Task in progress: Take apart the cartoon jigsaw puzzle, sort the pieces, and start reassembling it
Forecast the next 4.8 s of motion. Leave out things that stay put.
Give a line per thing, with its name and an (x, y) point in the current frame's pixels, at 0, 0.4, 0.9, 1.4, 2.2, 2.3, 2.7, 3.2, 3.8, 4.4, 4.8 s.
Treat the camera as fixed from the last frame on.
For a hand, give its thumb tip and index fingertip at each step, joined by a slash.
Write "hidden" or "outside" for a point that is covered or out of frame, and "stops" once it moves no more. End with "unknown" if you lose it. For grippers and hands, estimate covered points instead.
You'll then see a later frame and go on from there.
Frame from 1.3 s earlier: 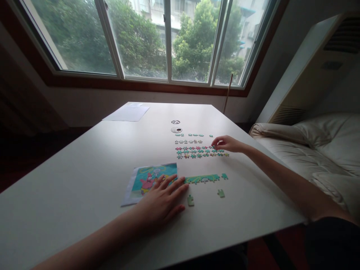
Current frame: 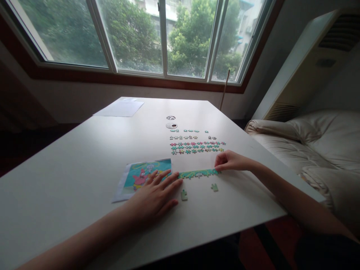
teal jigsaw piece: (216, 170) (218, 169) (218, 172) (215, 171) (224, 160) stops
teal jigsaw piece: (206, 132) (206, 132) (206, 132) (206, 132) (206, 132) (206, 132) (206, 132) (206, 131) (211, 131) (212, 131) (218, 163)
right hand: (217, 171)/(217, 170) (220, 167)/(217, 168) (222, 176)/(218, 172) (219, 176)/(216, 170) (227, 164)/(224, 160) (229, 162)/(225, 159) (226, 153)/(223, 150) (211, 132)/(205, 131) (210, 131)/(212, 132) (212, 135)/(214, 133) (220, 166)/(219, 162)

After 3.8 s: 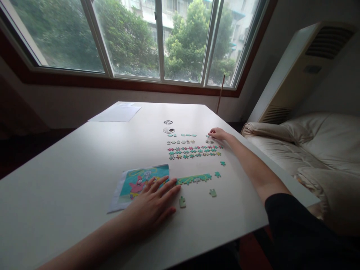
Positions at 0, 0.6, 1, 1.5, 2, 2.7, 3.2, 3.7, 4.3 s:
teal jigsaw piece: (208, 136) (209, 136) (215, 169) (214, 176) (220, 166) (228, 163) stops
right hand: (207, 136)/(209, 136) (209, 139)/(211, 137) (218, 171)/(216, 167) (217, 180)/(215, 175) (223, 169)/(221, 165) (230, 165)/(228, 162) (214, 144)/(212, 143) (198, 137)/(194, 136) (197, 137)/(198, 136)

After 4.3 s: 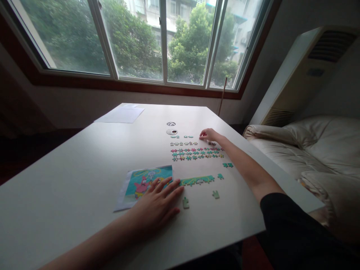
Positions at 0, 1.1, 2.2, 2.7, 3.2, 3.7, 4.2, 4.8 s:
teal jigsaw piece: (201, 138) (219, 153) (228, 172) stops
right hand: (200, 139)/(201, 138) (221, 156)/(220, 155) (237, 164)/(237, 165) (216, 153)/(216, 153) (189, 138)/(185, 136) (183, 137)/(183, 136) (183, 136)/(184, 137) (189, 137)/(187, 136)

